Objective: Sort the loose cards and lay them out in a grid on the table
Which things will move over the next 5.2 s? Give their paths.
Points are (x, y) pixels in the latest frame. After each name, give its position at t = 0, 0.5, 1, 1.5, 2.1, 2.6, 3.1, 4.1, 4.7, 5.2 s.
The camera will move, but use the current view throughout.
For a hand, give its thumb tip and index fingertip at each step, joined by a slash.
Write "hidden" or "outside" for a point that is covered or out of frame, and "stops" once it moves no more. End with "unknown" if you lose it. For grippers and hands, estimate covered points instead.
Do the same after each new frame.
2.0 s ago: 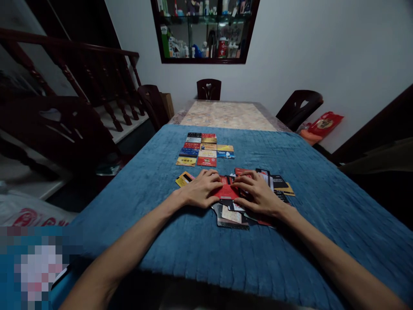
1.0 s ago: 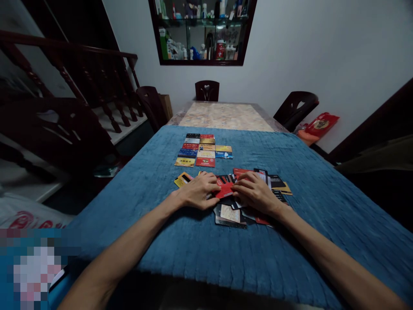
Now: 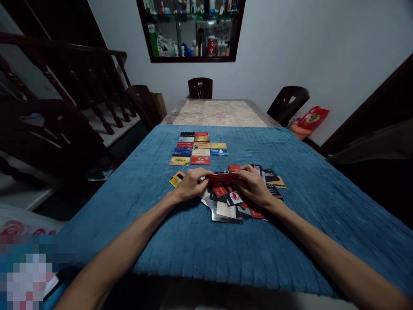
red card with gold emblem: (221, 179) (222, 176) (230, 177) (226, 179) (224, 183) (221, 180) (220, 177) (212, 167) (200, 157) (200, 160)
left hand: (206, 179)/(215, 177) (207, 178)/(212, 178) (213, 181)/(217, 182) (210, 177)/(216, 174) (210, 181)/(219, 177) (207, 176)/(214, 174) (206, 174)/(212, 169) (200, 174)/(207, 160) (191, 163)/(196, 154) (191, 164)/(195, 159)
right hand: (234, 179)/(230, 179) (232, 180)/(230, 180) (235, 177)/(230, 174) (234, 176)/(228, 175) (230, 181)/(223, 176) (228, 184)/(224, 172) (230, 181)/(226, 168) (221, 173)/(216, 161) (208, 163)/(206, 155) (207, 165)/(206, 160)

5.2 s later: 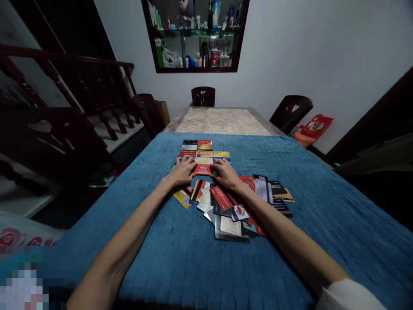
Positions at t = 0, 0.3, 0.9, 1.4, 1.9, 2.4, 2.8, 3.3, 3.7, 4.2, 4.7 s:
dark red card with lines of text: (221, 198) (221, 198) (221, 198) (221, 198) (221, 198) (226, 208) (221, 197) (220, 200) (221, 201) (221, 196) (222, 195)
left hand: (194, 174)/(198, 167) (194, 174)/(199, 170) (196, 172)/(199, 171) (204, 181)/(213, 175) (221, 205)/(224, 196) (224, 215)/(224, 203) (219, 209)/(219, 199) (215, 207)/(215, 201) (215, 208)/(212, 205) (214, 200)/(215, 200) (210, 192)/(217, 188)
right hand: (211, 175)/(209, 169) (210, 175)/(210, 172) (211, 174)/(210, 172) (214, 170)/(212, 167) (220, 171)/(213, 170) (233, 193)/(218, 190) (231, 197)/(224, 197) (229, 199)/(221, 194) (228, 203)/(222, 196) (228, 193)/(224, 192) (233, 187)/(224, 184)

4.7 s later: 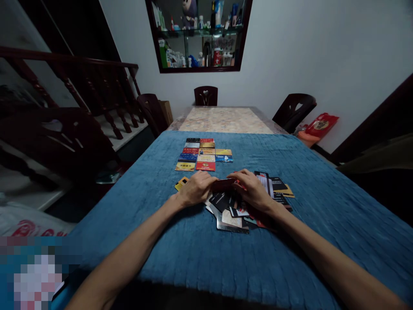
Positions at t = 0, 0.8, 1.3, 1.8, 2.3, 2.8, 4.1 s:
dark red card with lines of text: (223, 184) (221, 183) (220, 182) (221, 181) (217, 178) (204, 163) (191, 149)
left hand: (212, 186)/(219, 183) (210, 184)/(216, 177) (209, 183)/(218, 176) (210, 189)/(219, 174) (208, 185)/(214, 172) (194, 169)/(201, 157) (184, 152)/(188, 152)
right hand: (234, 182)/(226, 179) (231, 185)/(224, 176) (232, 187)/(224, 172) (232, 186)/(225, 173) (230, 184)/(222, 170) (215, 170)/(208, 156) (199, 153)/(197, 152)

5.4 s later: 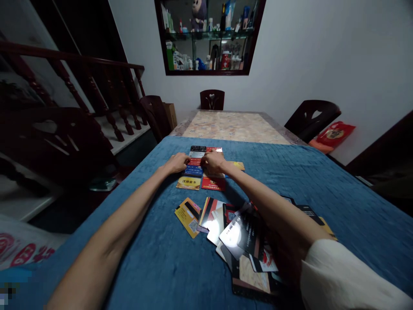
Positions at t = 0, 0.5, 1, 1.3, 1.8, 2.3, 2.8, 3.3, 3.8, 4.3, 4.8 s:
yellow card: (188, 220) (188, 220) (188, 220) (188, 220) (188, 220) (183, 232) (179, 238) (176, 236) (181, 222) (185, 219) (187, 230)
left hand: (186, 166)/(190, 164) (185, 166)/(190, 163) (183, 169)/(190, 165) (185, 185)/(193, 181) (184, 215)/(198, 216) (179, 231)/(186, 226) (176, 240)/(185, 226) (170, 232)/(175, 231) (173, 213)/(179, 215) (176, 216)/(185, 213) (184, 216)/(187, 211)
right hand: (203, 164)/(202, 164) (204, 165)/(202, 165) (206, 171)/(202, 168) (205, 188)/(200, 184) (194, 221)/(192, 215) (186, 249)/(186, 226) (191, 249)/(187, 225) (187, 237)/(187, 232) (194, 220)/(195, 225) (198, 208)/(192, 208) (194, 212)/(187, 210)

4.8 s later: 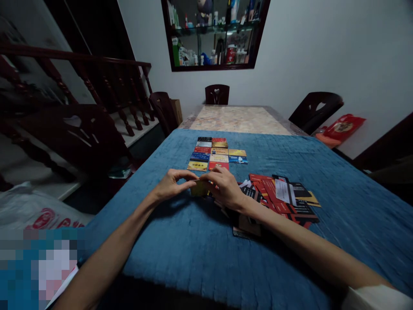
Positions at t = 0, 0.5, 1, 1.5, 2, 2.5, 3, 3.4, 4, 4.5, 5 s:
yellow card: (199, 189) (195, 187) (195, 184) (198, 184) (206, 185) (209, 185) (212, 183) (218, 176) (236, 161) (240, 165) (241, 167)
left hand: (196, 184)/(198, 182) (188, 183)/(189, 185) (187, 186)/(190, 184) (191, 185)/(194, 184) (196, 186)/(201, 184) (199, 185)/(202, 182) (201, 184)/(205, 179) (206, 179)/(213, 169) (225, 167)/(232, 157) (232, 169)/(234, 165) (231, 170)/(233, 168)
right hand: (204, 181)/(198, 181) (203, 195)/(202, 196) (206, 187)/(200, 186) (210, 186)/(203, 180) (216, 192)/(215, 180) (219, 189)/(216, 180) (222, 185)/(219, 177) (229, 181)/(225, 170) (245, 170)/(241, 158) (247, 171)/(245, 163) (246, 173)/(244, 164)

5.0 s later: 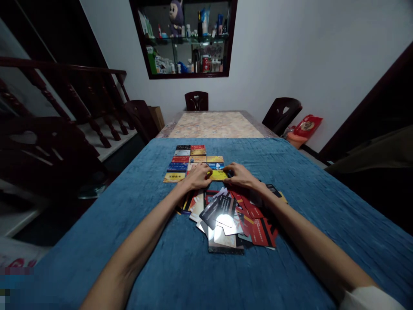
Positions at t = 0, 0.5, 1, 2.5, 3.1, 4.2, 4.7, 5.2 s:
pale lavender card: hidden hidden hidden (257, 195) (257, 205) (262, 205) (258, 200) (256, 197)
left hand: (209, 179)/(212, 176) (210, 179)/(211, 177) (210, 178)/(211, 178) (268, 215)/(259, 206) (258, 219)/(248, 208) (255, 209)/(247, 210) (241, 197)/(247, 197) (237, 197)/(246, 191)
right hand: (224, 180)/(222, 171) (223, 180)/(222, 173) (222, 179)/(222, 173) (270, 197)/(249, 192) (268, 206)/(254, 202) (265, 201)/(256, 200) (266, 197)/(255, 192) (263, 198)/(254, 186)

